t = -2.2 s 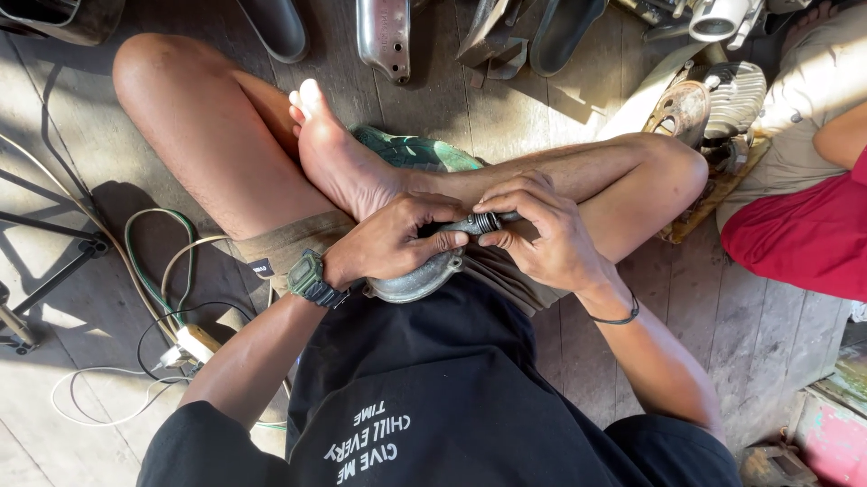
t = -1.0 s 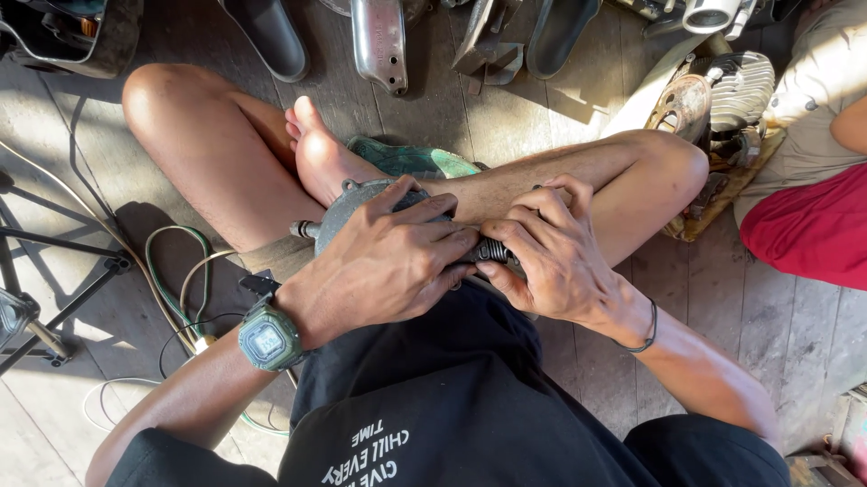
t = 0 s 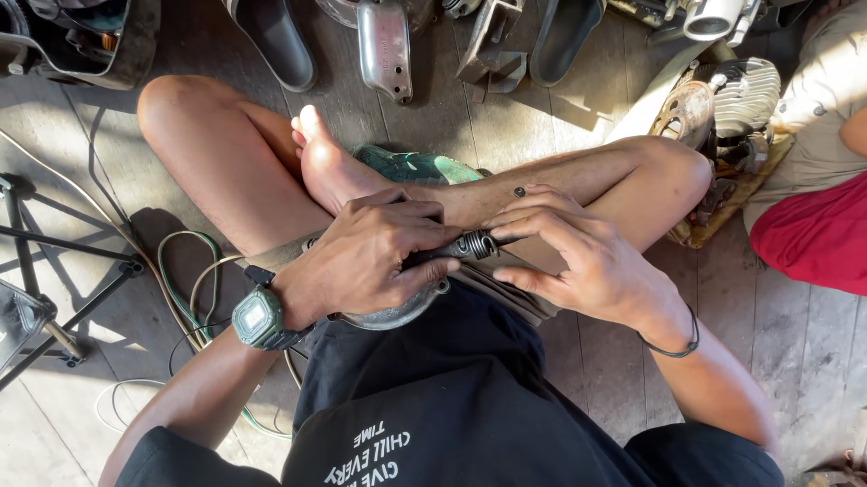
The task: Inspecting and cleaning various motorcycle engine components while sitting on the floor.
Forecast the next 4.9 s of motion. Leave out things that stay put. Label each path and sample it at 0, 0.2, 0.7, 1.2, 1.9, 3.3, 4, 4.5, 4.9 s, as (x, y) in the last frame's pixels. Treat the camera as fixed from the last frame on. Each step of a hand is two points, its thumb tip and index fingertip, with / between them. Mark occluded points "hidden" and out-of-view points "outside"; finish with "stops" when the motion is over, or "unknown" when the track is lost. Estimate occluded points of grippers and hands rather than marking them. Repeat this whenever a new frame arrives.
round metal clutch cover with spring: (386, 291) (392, 296) (412, 319) (423, 308) (431, 192) (407, 167) (411, 166) (406, 176) (405, 176)
metal shaft with curved lever arm: (507, 238) (510, 241) (514, 239) (508, 205) (506, 211) (483, 208) (486, 204) (481, 211) (476, 213)
left hand: (451, 266)/(457, 238) (446, 269)/(455, 243) (466, 274)/(489, 221) (447, 253)/(485, 216) (382, 188)/(377, 136) (342, 144)/(345, 125) (355, 135)/(350, 103) (342, 146)/(341, 120) (359, 153)/(351, 114)
right hand: (501, 277)/(500, 233) (493, 267)/(503, 237) (500, 250)/(505, 231) (494, 204)/(482, 202) (526, 194)/(530, 214) (488, 238)/(511, 216) (512, 211)/(511, 209) (498, 229)/(507, 231) (501, 218)/(506, 240)

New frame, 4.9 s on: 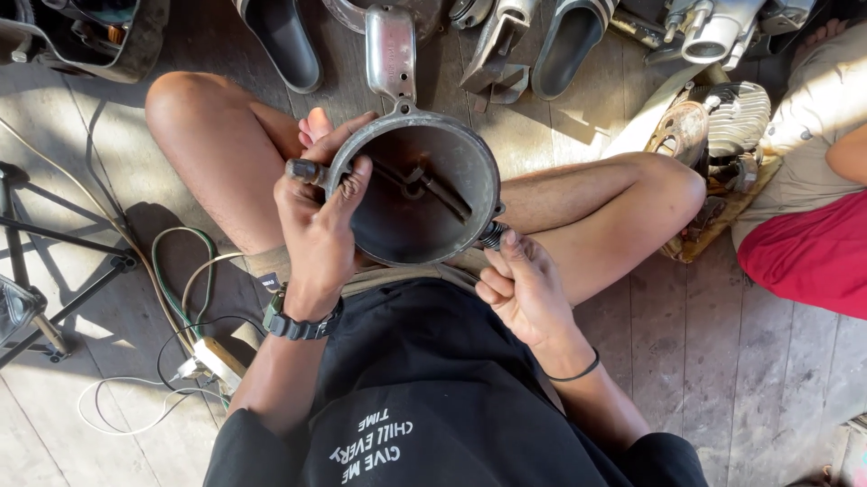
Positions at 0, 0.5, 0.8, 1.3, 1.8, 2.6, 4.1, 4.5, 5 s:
round metal clutch cover with spring: (413, 188) (409, 192) (411, 194) (362, 169) (335, 180) (325, 186) (350, 136) (368, 131) (335, 102)
metal shaft with curved lever arm: (480, 226) (476, 232) (473, 238) (446, 240) (456, 264) (456, 269) (424, 203) (419, 184) (460, 214)
left hand: (371, 164)/(364, 126) (368, 162)/(358, 131) (377, 160)/(365, 131) (336, 135)/(315, 73) (300, 112)/(302, 114) (265, 120)/(280, 117) (331, 89)/(313, 85) (355, 82)/(315, 98) (306, 70)/(288, 87)
right hand: (504, 231)/(508, 253) (506, 244)/(509, 261) (497, 254)/(496, 262) (432, 241)/(449, 235) (419, 258)/(452, 239) (425, 266)/(455, 241) (416, 208)/(430, 194) (433, 200)/(448, 199) (471, 244)/(487, 241)

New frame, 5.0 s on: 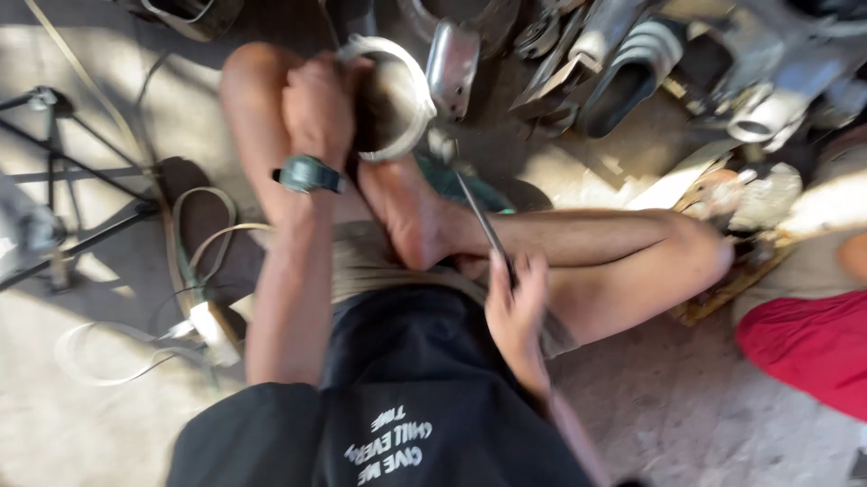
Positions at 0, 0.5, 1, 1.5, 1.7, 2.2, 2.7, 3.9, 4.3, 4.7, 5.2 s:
round metal clutch cover with spring: (385, 99) (402, 116) (450, 120) (453, 127) (462, 135) (455, 135) (445, 145) (464, 121) (483, 126) (483, 125) (475, 124)
metal shaft with curved lever arm: (488, 230) (488, 263) (519, 205) (530, 209) (526, 161) (548, 163) (560, 174) (536, 214) (622, 192) (627, 190) (590, 187)
left hand: (365, 64)/(342, 76) (381, 64)/(360, 88) (426, 62)/(405, 72) (420, 68)/(405, 79) (444, 68)/(415, 93) (434, 62)/(419, 101) (397, 69)/(415, 106) (435, 46)/(429, 47) (461, 75)/(461, 70) (464, 84)/(464, 80) (472, 87)/(470, 79)
right hand: (494, 262)/(509, 261) (512, 274)/(512, 275) (482, 198)/(505, 183) (487, 200)/(517, 180) (483, 200)/(522, 162) (495, 217)/(534, 193) (501, 234)/(535, 213) (514, 226)/(551, 190) (643, 218)/(629, 218) (641, 220)/(632, 234) (605, 208)/(592, 203)

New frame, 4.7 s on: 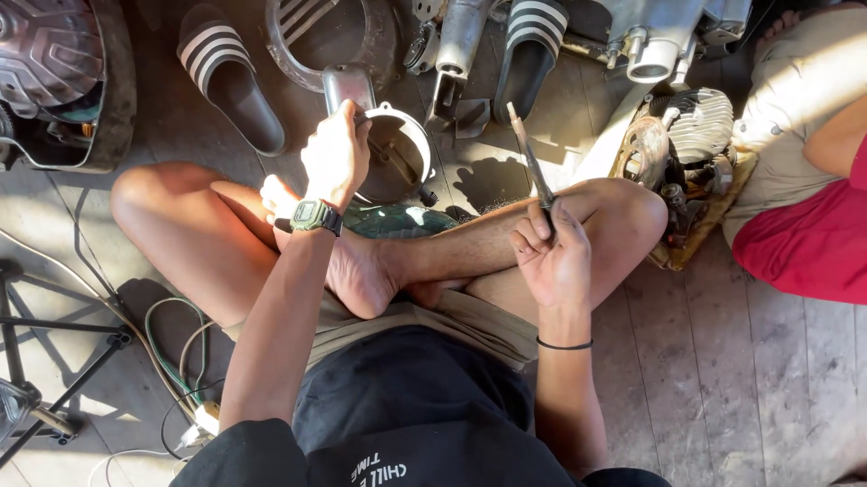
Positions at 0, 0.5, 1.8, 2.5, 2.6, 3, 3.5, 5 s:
round metal clutch cover with spring: (392, 154) (400, 149) (421, 177) stops
metal shaft with curved lever arm: (536, 176) (507, 182) (513, 186) (470, 172) (467, 175) (464, 183) (407, 181) (402, 186)
left hand: (363, 122)/(361, 119) (386, 116)/(382, 109) (416, 156)/(417, 143) (441, 215)/(457, 196) (435, 226)/(456, 199) (435, 225)/(456, 207) (406, 220)/(419, 213) (412, 227)/(415, 216)
right hand: (559, 201)/(555, 216) (528, 197)/(514, 196) (505, 194)/(504, 185) (462, 188)/(458, 192) (464, 187)/(454, 190) (462, 193)/(446, 188) (497, 165)/(500, 154) (451, 149)/(449, 131)

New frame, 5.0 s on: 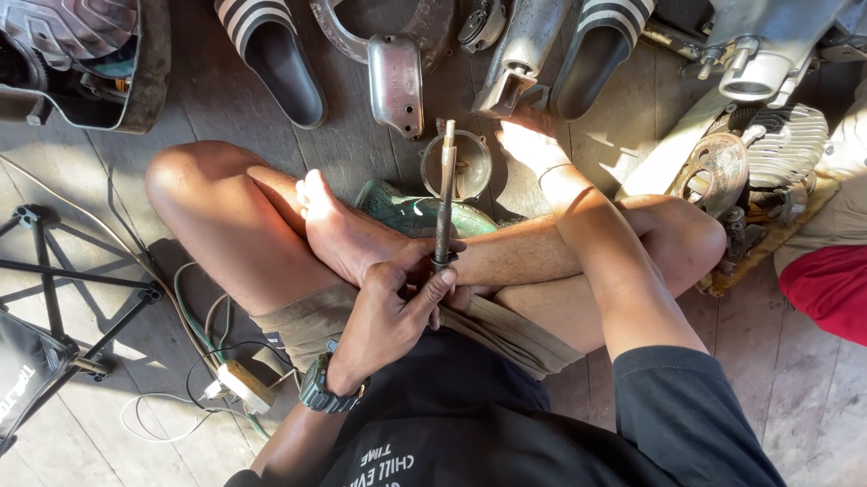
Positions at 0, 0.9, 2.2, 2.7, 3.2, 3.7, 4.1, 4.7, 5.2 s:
metal shaft with curved lever arm: (444, 216) (448, 269) (506, 346) (501, 359) (497, 348) (497, 353) (495, 350) (482, 397) (459, 312)
small piece of sandpaper: hidden (552, 202) (522, 379) (511, 381) (510, 369) (490, 398) (595, 318) (509, 389) (502, 344)
left hand: (451, 269)/(455, 247) (445, 327)/(458, 290) (478, 416)/(463, 383) (478, 436)/(470, 401) (469, 424)/(464, 399) (460, 429)/(458, 405) (467, 425)/(462, 401) (463, 425)/(468, 391) (442, 325)/(431, 275)
right hand: (493, 133)/(493, 113) (546, 207)/(551, 209) (514, 403)/(510, 390) (496, 384)/(485, 386) (505, 381)/(487, 374) (489, 408)/(473, 405) (599, 319)/(594, 314) (515, 357)/(521, 376) (483, 348)/(495, 344)

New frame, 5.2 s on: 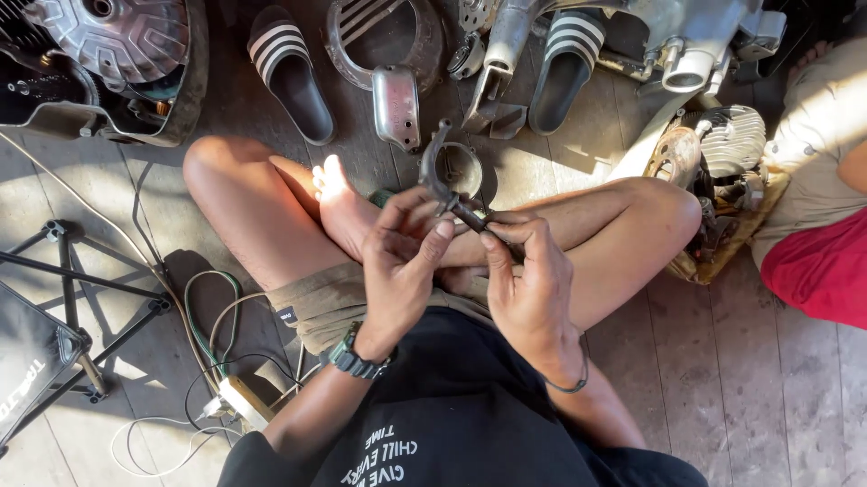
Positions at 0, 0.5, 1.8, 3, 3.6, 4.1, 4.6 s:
metal shaft with curved lever arm: (461, 210) (467, 208) (469, 214) (478, 212) (442, 185) (437, 177) (452, 168)
small piece of sandpaper: (499, 229) (488, 246) (488, 260) (569, 173) hidden hidden hidden
left hand: (448, 224)/(436, 189) (454, 205)/(476, 195) (461, 216)/(476, 216) (461, 210)/(478, 225) (427, 185)/(440, 193) (427, 183)/(432, 187) (437, 176)/(453, 182)
right hand: (482, 232)/(493, 232) (476, 241)/(480, 242) (475, 260)/(487, 261) (584, 170)/(596, 144) (495, 180)/(490, 185) (510, 152)/(510, 131) (515, 148)/(516, 135)

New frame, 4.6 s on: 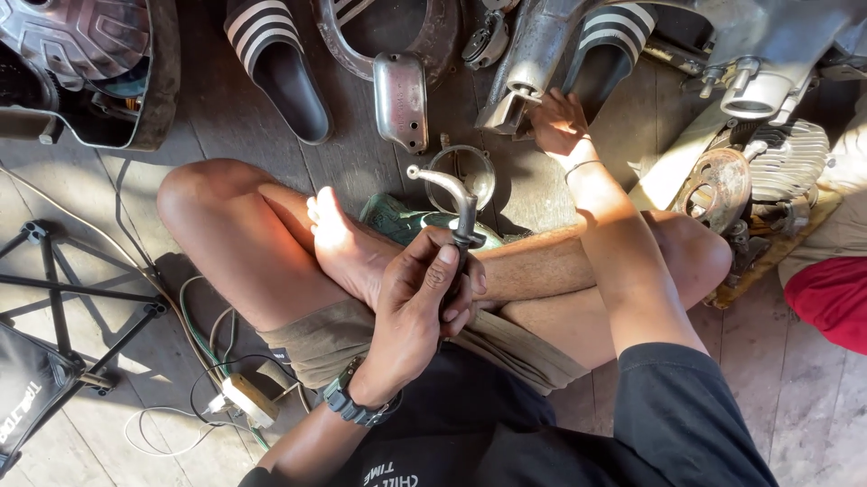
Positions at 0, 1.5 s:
metal shaft with curved lever arm: (465, 239) (501, 389)
left hand: (446, 249)/(465, 255) (490, 410)/(533, 386)
right hand: (536, 128)/(539, 113) (569, 428)/(602, 408)

